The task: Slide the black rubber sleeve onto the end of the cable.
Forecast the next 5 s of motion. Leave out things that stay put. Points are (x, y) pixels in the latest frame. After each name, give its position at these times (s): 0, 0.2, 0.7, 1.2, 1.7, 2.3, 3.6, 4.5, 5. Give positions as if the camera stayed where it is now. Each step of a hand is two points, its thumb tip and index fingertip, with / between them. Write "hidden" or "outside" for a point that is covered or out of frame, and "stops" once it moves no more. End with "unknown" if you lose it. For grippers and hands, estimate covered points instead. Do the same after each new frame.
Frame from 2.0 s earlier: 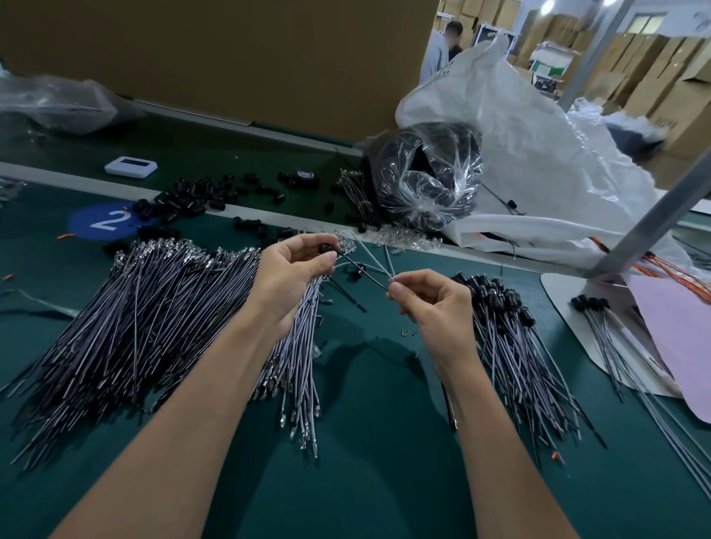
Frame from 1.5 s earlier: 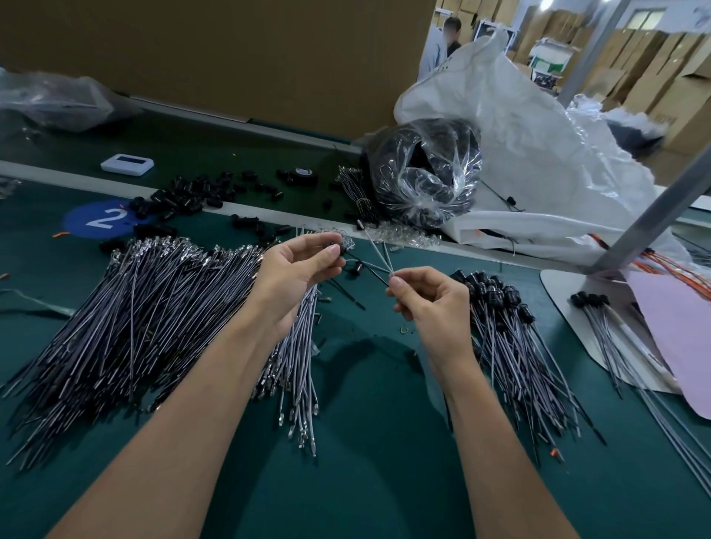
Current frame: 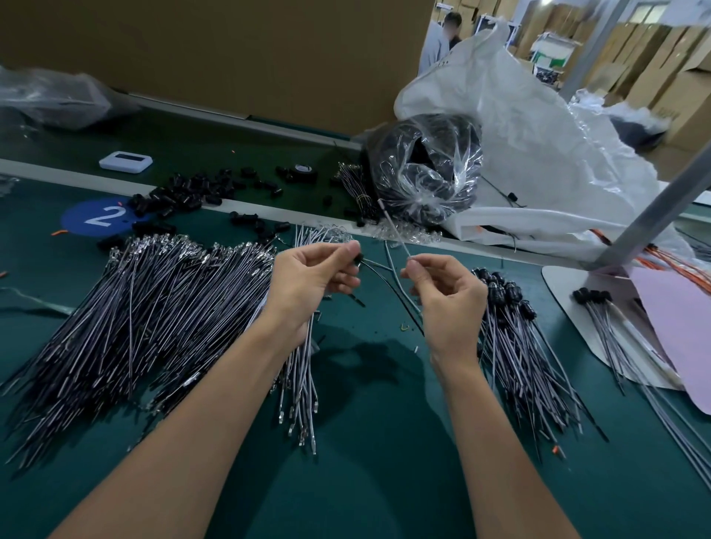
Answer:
black rubber sleeve: (357, 259) (343, 246) (337, 245) (354, 258) (382, 268) (378, 272) (427, 253) (370, 252) (378, 263)
white cable: (409, 258) (392, 268) (397, 268) (392, 273) hidden hidden (423, 313) (379, 332) (379, 329)
thin black wire: (398, 295) (398, 290) (396, 291) (390, 285) (369, 273) (344, 259) (432, 346) (388, 329) (390, 335)
left hand: (360, 247)/(361, 252) (340, 234)/(345, 244) (334, 234)/(341, 241) (356, 247)/(356, 250) (376, 265)/(383, 263) (373, 264)/(375, 258) (360, 241)/(374, 255) (373, 260)/(376, 252) (379, 260)/(381, 248)
right hand: (408, 263)/(409, 260) (398, 272)/(397, 268) (404, 271)/(403, 267) (391, 272)/(391, 272) (389, 274)/(384, 261) (388, 277)/(383, 267) (433, 250)/(417, 253) (368, 284)/(366, 284) (369, 281)/(366, 279)

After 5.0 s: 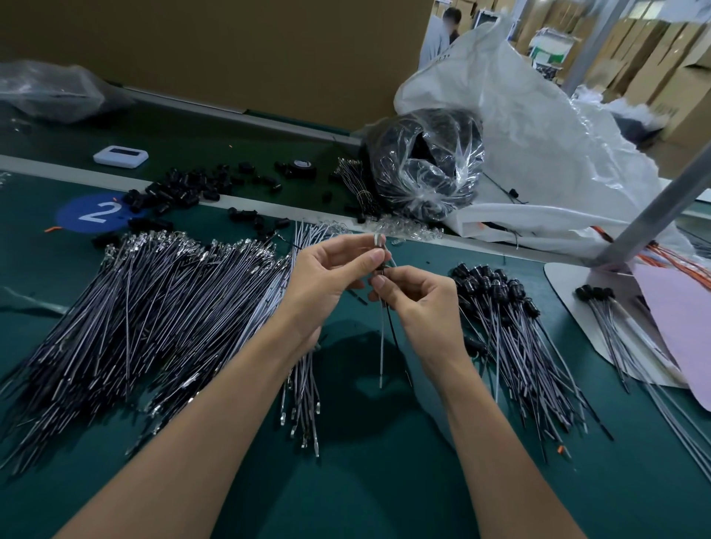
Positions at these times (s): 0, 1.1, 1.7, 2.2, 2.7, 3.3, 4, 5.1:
black rubber sleeve: (381, 260) (372, 261) (372, 261) (372, 262) (368, 266) (375, 267) (379, 249) (375, 244)
white cable: (382, 328) (387, 332) (399, 363) (402, 368) (367, 337) (390, 338) (394, 330) (400, 361)
left hand: (383, 257)/(384, 244) (366, 248)/(373, 238) (365, 250)/(373, 238) (367, 250)/(375, 241) (367, 251)/(378, 244) (372, 256)/(379, 248) (392, 267)/(396, 247) (388, 253)/(397, 240)

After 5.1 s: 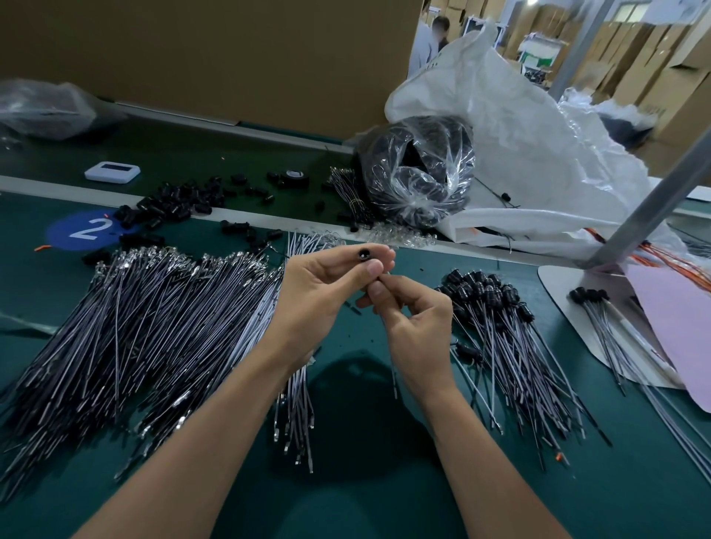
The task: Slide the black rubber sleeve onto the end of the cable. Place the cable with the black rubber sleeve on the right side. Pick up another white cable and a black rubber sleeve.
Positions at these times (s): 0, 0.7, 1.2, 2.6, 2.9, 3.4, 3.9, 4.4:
black rubber sleeve: (364, 256) (367, 260) (374, 265) (360, 275) (369, 274) (372, 280) (378, 284) (379, 287)
white cable: (393, 372) (389, 340) (392, 340) hidden hidden hidden hidden hidden
small clear bulb: hidden hidden hidden (379, 236) (381, 268) (383, 277) hidden hidden
left hand: (378, 265)/(387, 250) (382, 270)/(388, 256) (386, 276)/(393, 259) (366, 287)/(362, 272) (374, 288)/(372, 267) (376, 293)/(374, 272) (381, 297)/(378, 276) (379, 296)/(381, 280)
right hand: (370, 283)/(360, 285) (367, 276)/(365, 270) (373, 280)/(372, 271) (390, 236)/(380, 238) (382, 265)/(381, 262) (383, 278)/(382, 272) (388, 279)/(386, 277) (396, 286)/(385, 279)

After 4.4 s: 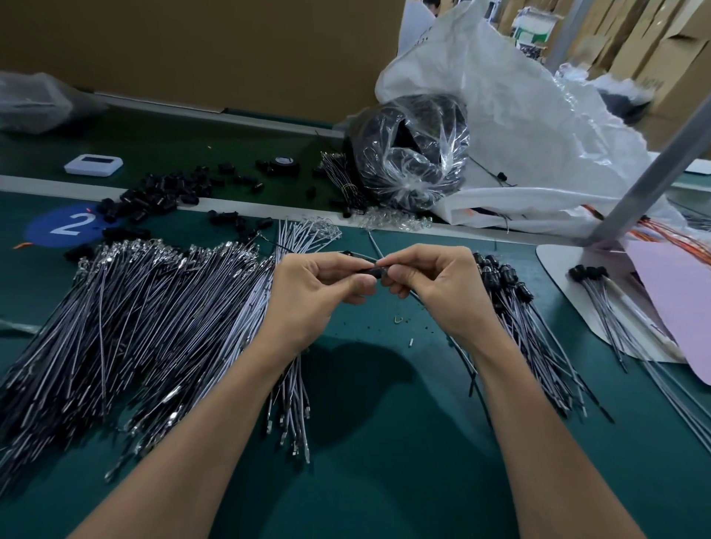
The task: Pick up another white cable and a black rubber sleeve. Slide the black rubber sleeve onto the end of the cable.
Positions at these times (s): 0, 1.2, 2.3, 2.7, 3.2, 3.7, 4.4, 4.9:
black rubber sleeve: (373, 272) (372, 268) (372, 274) (364, 255) (343, 241) (355, 255) (369, 280) (365, 243)
white cable: hidden hidden hidden (319, 332) (337, 312) (333, 344) (326, 379) (356, 322)
thin black wire: hidden hidden hidden hidden (328, 305) hidden hidden (321, 350)
small clear bulb: hidden (385, 265) (375, 248) (371, 242) (342, 223) (362, 245) hidden hidden
left hand: (373, 281)/(374, 265) (372, 276)/(376, 257) (370, 279)/(382, 265) (353, 252)/(374, 265) (335, 238)/(363, 250) (367, 263)/(375, 267) (376, 281)/(378, 294) (370, 257)/(382, 244)
right hand: (390, 270)/(379, 264) (388, 265)/(385, 260) (376, 273)/(378, 276) (413, 238)/(381, 244) (377, 250)/(340, 282) (387, 240)/(374, 275) (376, 260)/(384, 277) (373, 293)/(368, 291)

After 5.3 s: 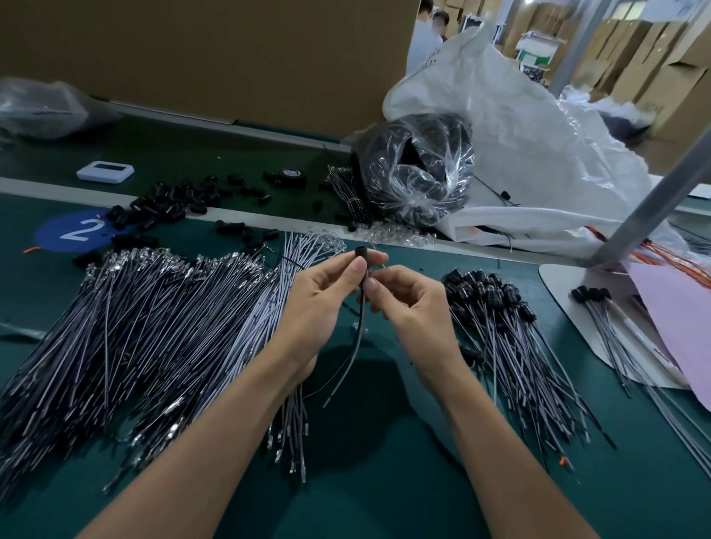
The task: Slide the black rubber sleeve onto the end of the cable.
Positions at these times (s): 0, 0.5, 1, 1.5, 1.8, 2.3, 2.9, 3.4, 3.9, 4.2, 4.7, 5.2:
black rubber sleeve: (361, 256) (367, 258) (373, 263) (369, 270) (366, 272) (367, 272) (371, 295) (372, 295) (368, 291) (366, 291) (377, 291) (376, 291)
white cable: (358, 339) (369, 353) (375, 342) (380, 332) (378, 333) (379, 337) (383, 356) (382, 362) (372, 362) (370, 361) (382, 362) (376, 360)
thin black wire: (350, 353) (367, 336) (375, 334) (372, 337) (367, 338) (366, 341) (360, 364) (353, 363) (342, 372) (347, 358) (360, 353) (361, 357)
left hand: (362, 261)/(381, 258) (368, 265)/(386, 257) (370, 271)/(390, 265) (373, 266)/(369, 258) (367, 268)/(372, 257) (364, 259)/(370, 253) (377, 282)/(378, 273) (377, 278)/(381, 276) (368, 272)/(375, 269) (365, 270)/(373, 268) (382, 281)/(381, 267) (381, 283)/(382, 268)
right hand: (364, 282)/(360, 285) (370, 280)/(365, 281) (370, 283)/(367, 276) (361, 290)/(365, 286) (361, 290)/(363, 284) (365, 288)/(361, 285) (378, 278)/(378, 274) (379, 276)/(380, 276) (383, 272)/(377, 271) (379, 268)/(371, 268) (385, 271)/(378, 257) (380, 275)/(382, 264)

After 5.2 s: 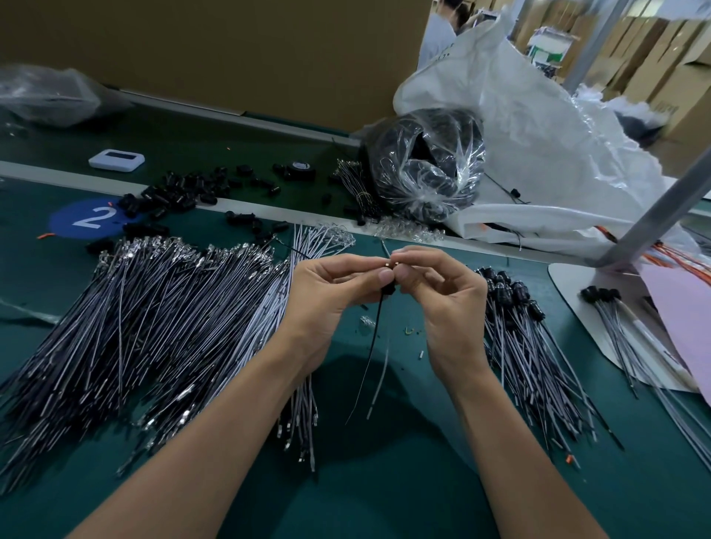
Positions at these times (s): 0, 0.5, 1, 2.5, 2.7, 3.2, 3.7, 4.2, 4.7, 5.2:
black rubber sleeve: (388, 284) (379, 278) (376, 255) (364, 259) (368, 262) (383, 258) (383, 255) (378, 248) (343, 247) (360, 260)
white cable: (387, 353) (384, 348) (382, 327) (373, 332) (373, 332) (384, 332) (387, 330) (385, 335) (328, 318) (336, 331)
thin black wire: (371, 350) (365, 344) (368, 325) (356, 330) (355, 333) (371, 332) (372, 330) (366, 332) (334, 337) (333, 351)
left hand: (393, 277)/(395, 261) (376, 265)/(389, 259) (375, 269)/(377, 238) (363, 253)/(369, 241) (369, 255)/(374, 243) (394, 280)/(393, 250) (390, 276)/(391, 246) (388, 268)/(391, 243) (356, 260)/(349, 249) (365, 272)/(366, 263)
right hand: (391, 269)/(394, 258) (389, 270)/(393, 256) (377, 275)/(377, 272) (366, 281)/(363, 278) (361, 283)/(359, 279) (376, 278)/(370, 266) (374, 276)/(367, 277) (365, 287)/(360, 291) (381, 285)/(375, 293) (382, 307)/(372, 304)

